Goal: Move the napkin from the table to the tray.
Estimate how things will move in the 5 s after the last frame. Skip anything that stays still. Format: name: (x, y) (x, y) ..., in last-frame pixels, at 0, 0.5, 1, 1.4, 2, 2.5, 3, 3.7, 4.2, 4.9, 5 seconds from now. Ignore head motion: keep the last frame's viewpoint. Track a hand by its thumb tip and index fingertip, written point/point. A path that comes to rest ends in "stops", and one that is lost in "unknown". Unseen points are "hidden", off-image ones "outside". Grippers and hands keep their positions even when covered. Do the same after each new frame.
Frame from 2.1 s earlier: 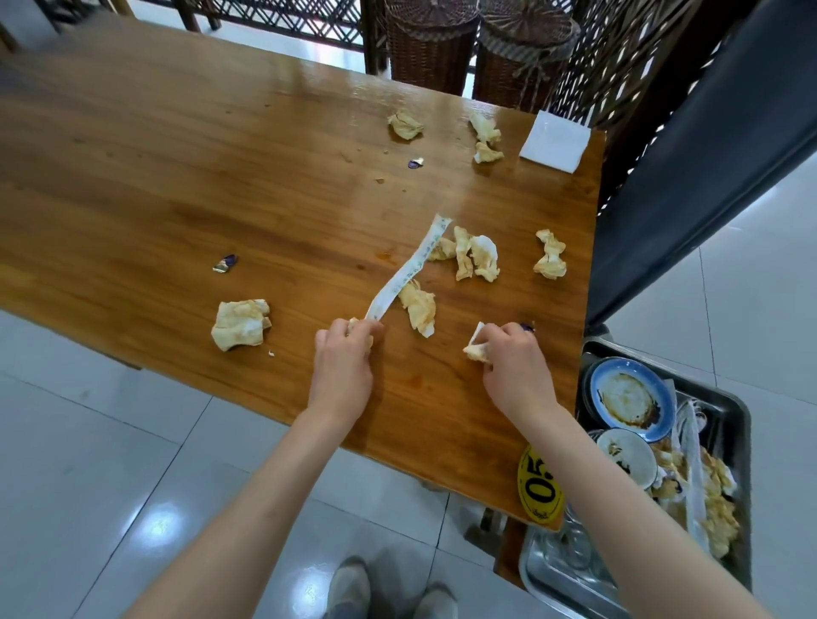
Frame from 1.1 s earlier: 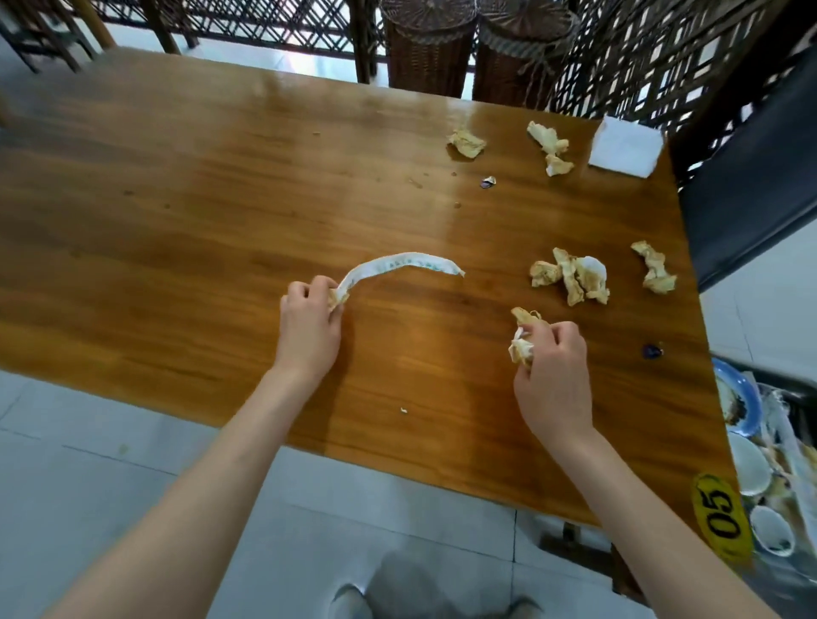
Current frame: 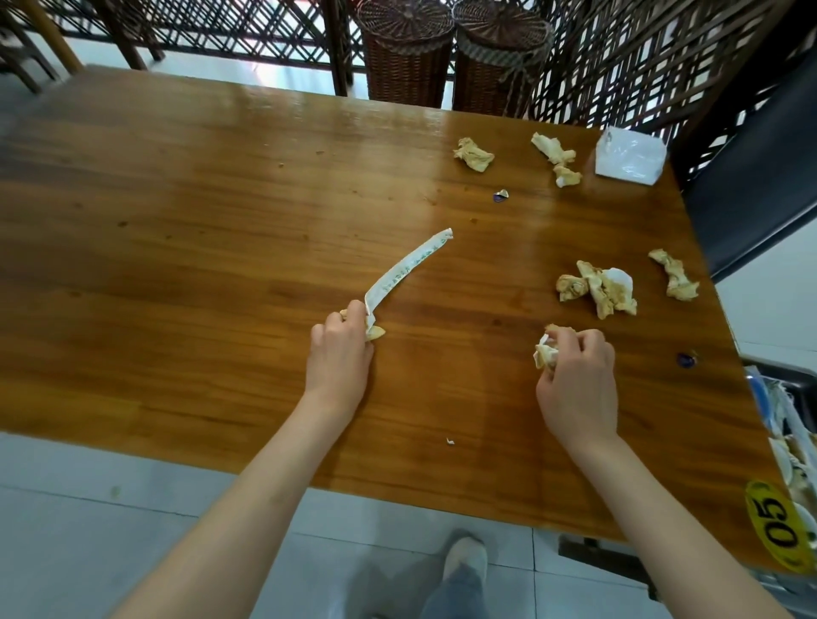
long white paper wrapper with crumpled napkin: (402, 268) (412, 266) (421, 249) (458, 209) (488, 176) (505, 175) (505, 175) (498, 168) (498, 164) (551, 161) (562, 158)
crumpled white napkin wad: (546, 352) (538, 351) (571, 293) (571, 279) (592, 273) (591, 266) (589, 264) (587, 264) (618, 256) (613, 258) (603, 242)
clump of stained napkins: (600, 288) (600, 288) (589, 278) (599, 267) hidden hidden hidden hidden hidden hidden hidden
left hand: (366, 334)/(359, 314) (364, 332)/(362, 321) (382, 312)/(380, 295) (433, 272)/(430, 250) (485, 202)/(486, 181) (502, 191)/(506, 171) (505, 192)/(505, 175) (504, 173)/(486, 156) (482, 171)/(495, 149) (539, 171)/(552, 142) (560, 173)/(566, 138)
right hand: (552, 366)/(553, 332) (531, 355)/(543, 328) (575, 304)/(579, 275) (554, 278)/(571, 264) (581, 273)/(595, 265) (579, 267)/(592, 262) (580, 265)/(593, 260) (577, 269)/(591, 261) (603, 260)/(622, 245) (608, 274)/(616, 250) (596, 257)/(603, 234)

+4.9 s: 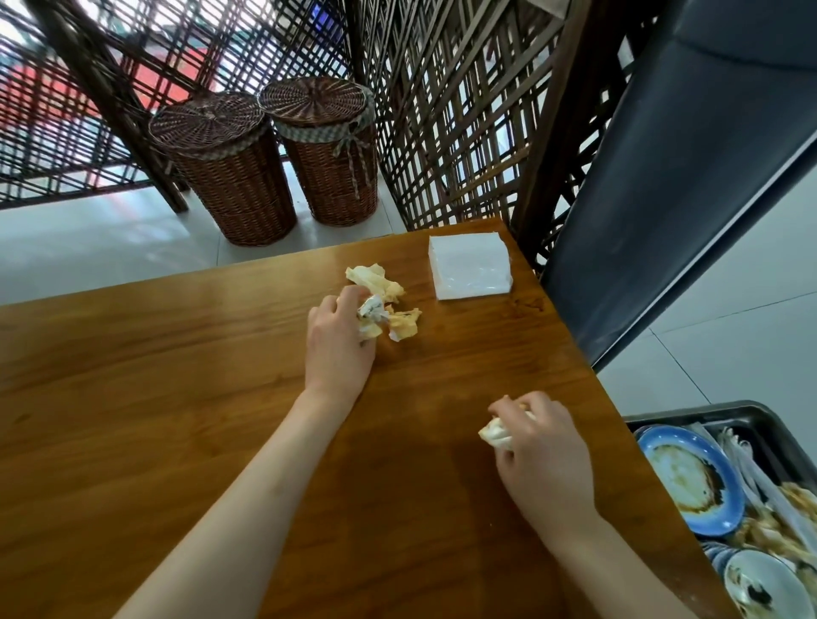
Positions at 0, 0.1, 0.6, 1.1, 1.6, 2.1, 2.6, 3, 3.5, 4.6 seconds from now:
long white paper wrapper with crumpled napkin: (371, 313) (385, 303) (408, 303) (395, 303) (445, 330) (609, 459) (619, 561) (628, 567) outside (768, 485)
crumpled white napkin wad: (495, 433) (475, 416) (461, 386) (473, 400) (606, 440) (796, 552) (801, 603) (793, 604) outside outside
long pale crumpled napkin: (374, 281) (374, 281) (372, 265) (375, 284) (428, 301) (564, 413) (560, 522) (572, 527) hidden hidden
left hand: (362, 330)/(363, 290) (391, 321)/(380, 278) (429, 323)/(402, 264) (405, 301)/(383, 287) (458, 332)/(432, 316) (629, 456)/(568, 425) (674, 595)/(588, 535) (651, 591)/(607, 546) outside/(788, 496) (780, 502)/(757, 471)
right hand: (497, 459)/(495, 422) (474, 440)/(470, 406) (450, 381)/(449, 354) (463, 405)/(465, 382) (596, 440)/(594, 412) (797, 552)/(777, 526) (797, 603)/(780, 574) (789, 609)/(775, 577) outside outside/(810, 501)

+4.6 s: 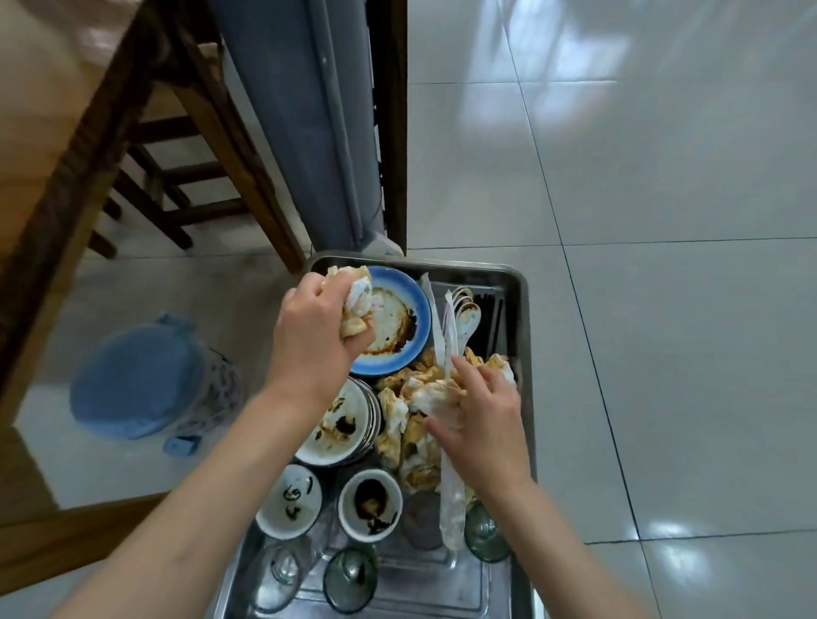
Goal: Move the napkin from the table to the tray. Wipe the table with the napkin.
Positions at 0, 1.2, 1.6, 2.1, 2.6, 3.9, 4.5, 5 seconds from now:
long white paper wrapper with crumpled napkin: (356, 299) (459, 425) (457, 473) (455, 483) (455, 483) hidden hidden hidden
left hand: (367, 322)/(353, 283) (463, 449)/(455, 409) (476, 494)/(467, 391) (465, 491)/(446, 371) (444, 492)/(412, 356) unknown
right hand: (424, 414)/(452, 351) (527, 404)/(526, 345) (534, 412)/(533, 358) (521, 415)/(520, 351) (508, 406)/(500, 331) unknown

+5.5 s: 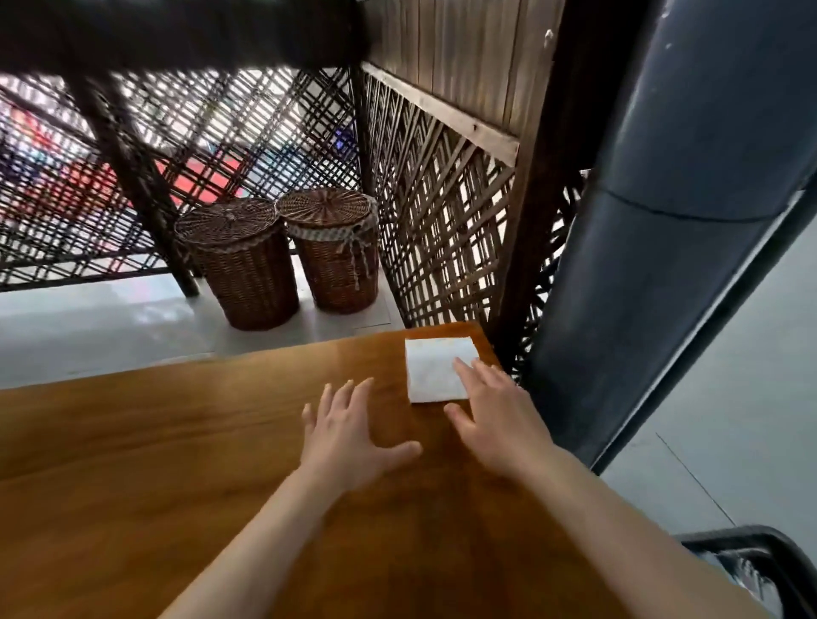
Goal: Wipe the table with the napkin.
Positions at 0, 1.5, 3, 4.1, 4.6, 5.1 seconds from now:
flat white napkin: hidden (429, 365) (451, 351) (439, 490) (436, 482) (413, 490)
left hand: (418, 434)/(369, 364) (438, 400)/(420, 335) (432, 418)/(395, 335) (355, 536)/(324, 440) (342, 537)/(308, 458) (290, 589)/(273, 497)
right hand: (442, 398)/(455, 349) (440, 341)/(433, 341) (466, 331)/(467, 354) (450, 475)/(449, 444) (443, 471)/(448, 468) (417, 482)/(422, 484)

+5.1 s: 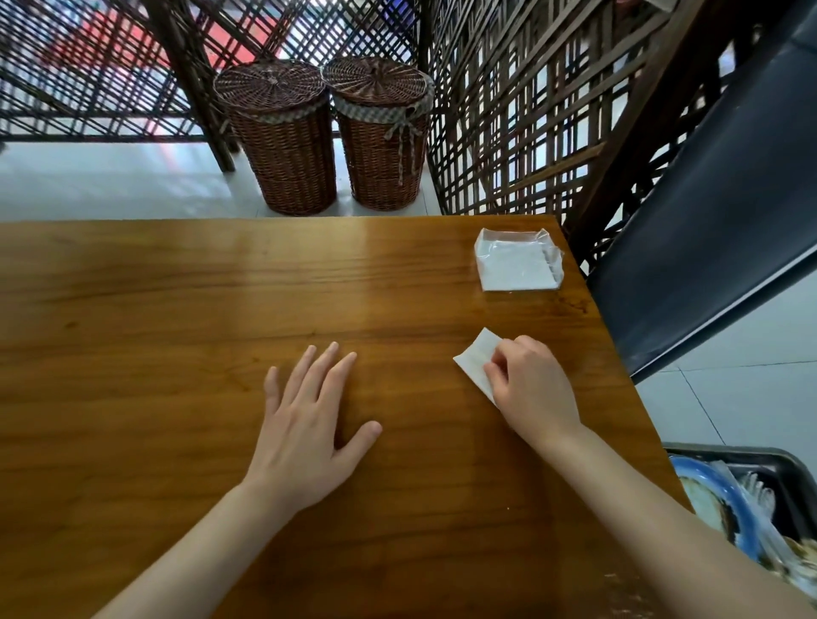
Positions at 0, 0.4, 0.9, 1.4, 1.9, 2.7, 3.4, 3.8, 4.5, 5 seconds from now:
flat white napkin: (481, 361) (407, 383) (330, 399) (308, 381) (256, 350) (263, 351) (319, 324) (288, 341) (169, 385) (128, 437)
left hand: (383, 415)/(356, 344) (300, 459)/(268, 383) (253, 450)/(192, 388) (245, 456)/(190, 394) (223, 419)/(156, 366) (213, 425)/(148, 370) (210, 429)/(140, 370) (209, 430)/(139, 370) (101, 513)/(66, 405) (17, 599)/(13, 463)
right hand: (487, 354)/(489, 357) (416, 371)/(421, 374) (334, 384)/(344, 386) (319, 366)/(322, 384) (266, 323)/(262, 335) (261, 354)/(265, 364) (331, 312)/(326, 313) (299, 343)/(280, 355) (189, 388)/(167, 393) (136, 433)/(128, 424)

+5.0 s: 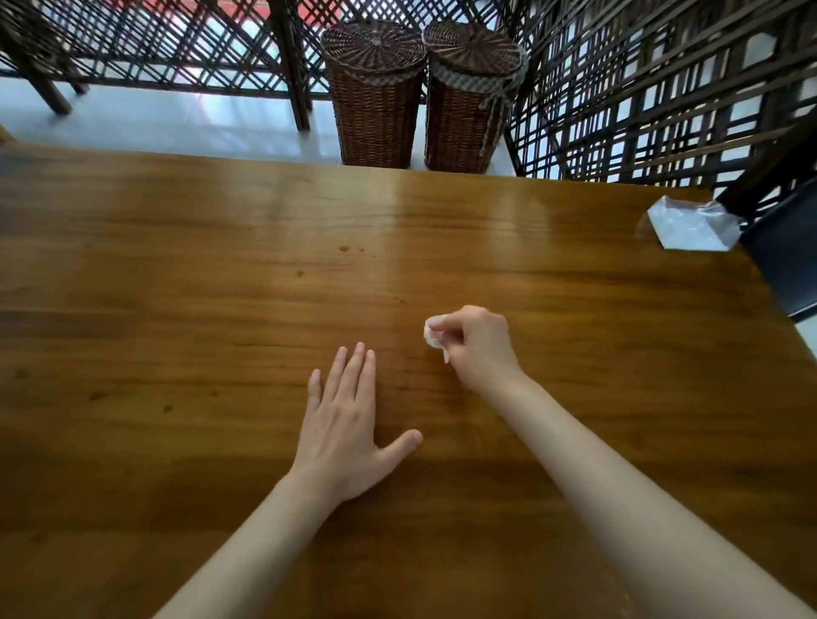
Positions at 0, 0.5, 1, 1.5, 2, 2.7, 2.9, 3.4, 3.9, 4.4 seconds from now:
flat white napkin: (435, 333) (430, 424) (587, 528) (645, 574) (665, 511) (642, 409) (612, 438) (623, 447) (630, 416) (762, 511)
left hand: (422, 424)/(370, 342) (405, 487)/(342, 406) (526, 593)/(487, 501) (578, 591)/(557, 511) (573, 588)/(548, 507) (600, 488)/(574, 415) (602, 491)/(576, 417) (600, 488)/(577, 416) (600, 486)/(576, 415) (615, 502)/(592, 439)
right hand: (445, 330)/(431, 324) (447, 423)/(425, 430) (595, 526)/(572, 522) (650, 573)/(631, 555) (682, 519)/(662, 501) (657, 410)/(642, 398) (628, 438)/(610, 421) (646, 449)/(620, 435) (646, 415)/(633, 402) (778, 516)/(765, 493)

